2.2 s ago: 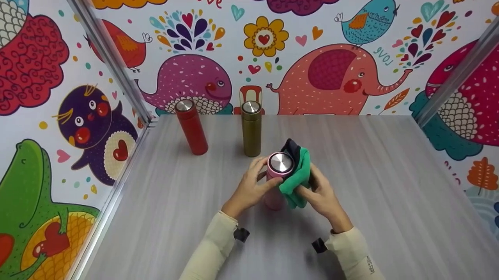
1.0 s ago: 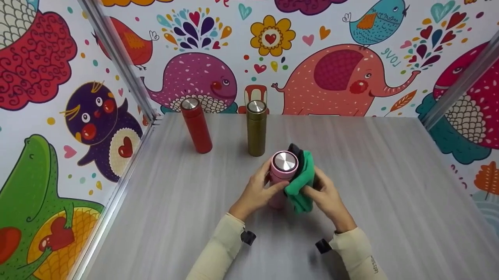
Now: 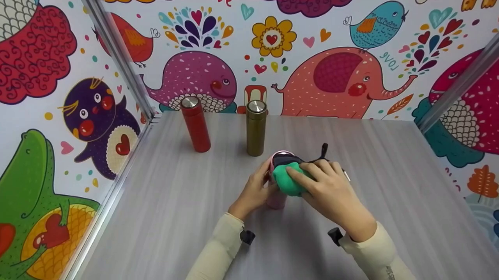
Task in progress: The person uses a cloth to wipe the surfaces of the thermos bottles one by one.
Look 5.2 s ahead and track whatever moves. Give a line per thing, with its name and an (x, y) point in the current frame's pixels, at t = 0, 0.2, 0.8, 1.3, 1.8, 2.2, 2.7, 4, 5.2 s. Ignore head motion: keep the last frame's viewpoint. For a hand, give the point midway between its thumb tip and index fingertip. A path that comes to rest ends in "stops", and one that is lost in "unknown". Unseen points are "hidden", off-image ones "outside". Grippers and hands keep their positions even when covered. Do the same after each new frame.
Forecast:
pink thermos bottle: (275, 192) (277, 199) (278, 185) (276, 202) (277, 196) (278, 186) (275, 200) (272, 178) (257, 167)
green and black cloth: (289, 177) (282, 175) (295, 170) (283, 178) (281, 167) (295, 176) (276, 174) (320, 175) (316, 177)
left hand: (278, 172) (279, 175) (280, 172) (278, 175) (280, 174) (279, 171) (278, 177) (261, 167) (229, 166)
right hand: (293, 183) (285, 182) (298, 176) (285, 185) (286, 170) (300, 181) (281, 178) (325, 177) (316, 179)

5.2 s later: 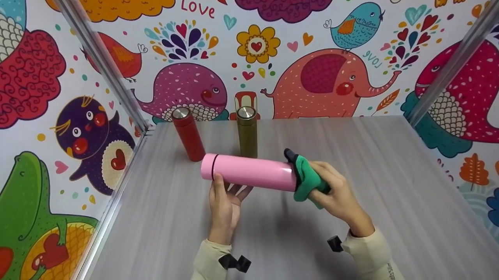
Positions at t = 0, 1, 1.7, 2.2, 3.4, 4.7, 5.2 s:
pink thermos bottle: (249, 172) (247, 170) (246, 172) (245, 168) (239, 168) (249, 167) (283, 134)
green and black cloth: (306, 178) (303, 186) (305, 186) (300, 197) (303, 194) (313, 196) (329, 202)
left hand: (221, 173) (221, 174) (219, 176) (217, 175) (213, 175) (219, 169) (268, 126)
right hand: (307, 179) (307, 189) (305, 186) (299, 197) (306, 194) (316, 196) (334, 202)

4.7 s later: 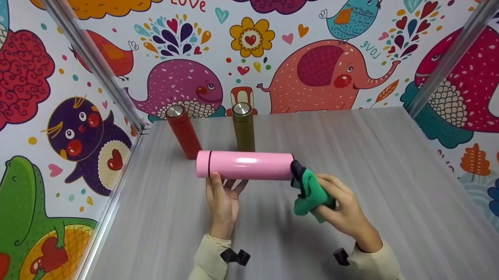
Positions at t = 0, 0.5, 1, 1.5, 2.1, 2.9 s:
pink thermos bottle: (245, 165) (279, 131) (293, 128) (298, 131) stops
green and black cloth: (310, 193) (327, 198) (338, 208) (338, 212) (345, 197) (322, 179)
left hand: (215, 168) (264, 123) (288, 112) (298, 119) (287, 141) (246, 192)
right hand: (313, 193) (332, 199) (341, 207) (342, 210) (349, 198) (326, 182)

